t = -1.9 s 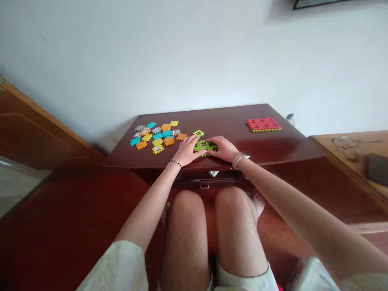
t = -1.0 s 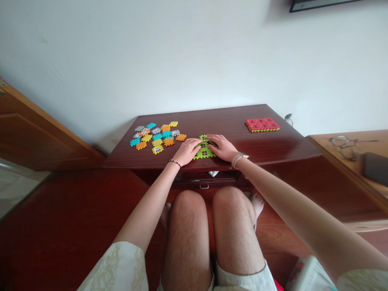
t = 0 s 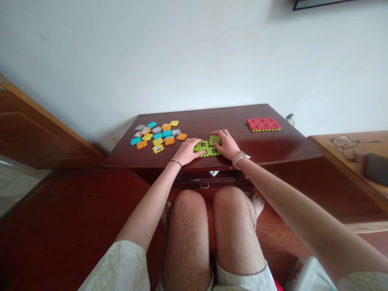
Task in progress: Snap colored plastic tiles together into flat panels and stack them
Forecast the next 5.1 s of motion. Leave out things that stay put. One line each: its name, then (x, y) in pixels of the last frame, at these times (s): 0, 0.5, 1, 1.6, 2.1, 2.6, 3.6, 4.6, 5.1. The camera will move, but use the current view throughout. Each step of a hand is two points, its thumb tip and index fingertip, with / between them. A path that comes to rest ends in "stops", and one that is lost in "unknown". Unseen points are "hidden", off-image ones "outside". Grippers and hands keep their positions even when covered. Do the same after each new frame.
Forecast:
single green plastic tile: (215, 140) (219, 133) (220, 134) (221, 136) (215, 139) (213, 141) stops
right hand: (215, 143)/(211, 135) (218, 134)/(220, 134) (218, 136)/(222, 131) (218, 137)/(217, 132) (216, 137)/(218, 135) (215, 139)/(216, 137) (214, 140)/(215, 138) stops

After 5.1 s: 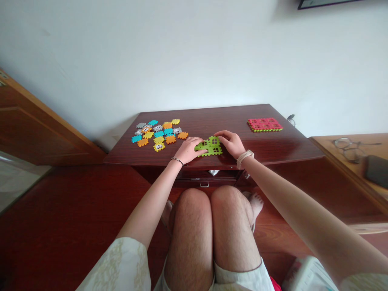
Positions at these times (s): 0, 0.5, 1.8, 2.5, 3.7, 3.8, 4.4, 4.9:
right hand: (218, 138)/(215, 137) (218, 138)/(214, 135) (217, 144)/(211, 143) (215, 143)/(209, 138) stops

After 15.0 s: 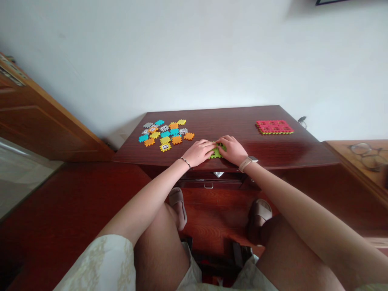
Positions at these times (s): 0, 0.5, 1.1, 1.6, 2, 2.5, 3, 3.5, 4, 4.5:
green tile panel: (213, 151) (213, 151) (215, 150) (215, 150) (215, 150) (213, 150) (214, 151) (216, 147) (217, 147) (218, 143)
single green plastic tile: (220, 145) (220, 145) (221, 145) (221, 144) (221, 144) (223, 146) (224, 146) (226, 140) (230, 145) (230, 138)
left hand: (214, 151)/(219, 148) (213, 151)/(218, 148) (213, 151)/(219, 148) (216, 155)/(219, 149) (220, 159)/(220, 147) (207, 157)/(206, 139) (207, 159)/(208, 139) (206, 148)/(207, 133) (209, 148)/(210, 131) (210, 145)/(208, 136)
right hand: (219, 147)/(215, 145) (220, 148)/(216, 144) (225, 154)/(221, 148) (223, 156)/(219, 147) (223, 156)/(219, 146) (222, 156)/(222, 141) (224, 156)/(222, 141) (228, 155)/(227, 134) (227, 148)/(225, 137) (228, 144)/(231, 136)

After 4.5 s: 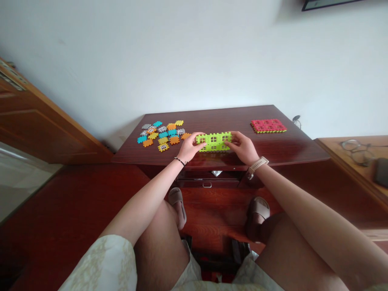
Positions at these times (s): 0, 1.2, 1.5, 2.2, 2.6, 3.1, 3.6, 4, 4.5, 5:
left hand: (206, 144)/(205, 135) (207, 147)/(204, 142) (208, 148)/(204, 145) (206, 146)/(203, 145) (205, 146)/(202, 145) (205, 146)/(202, 145) (212, 148)/(207, 148) stops
right hand: (223, 143)/(226, 135) (223, 145)/(226, 140) (223, 145)/(225, 141) (223, 145)/(226, 143) (222, 144)/(226, 147) (222, 144)/(225, 146) (218, 148)/(219, 147) stops

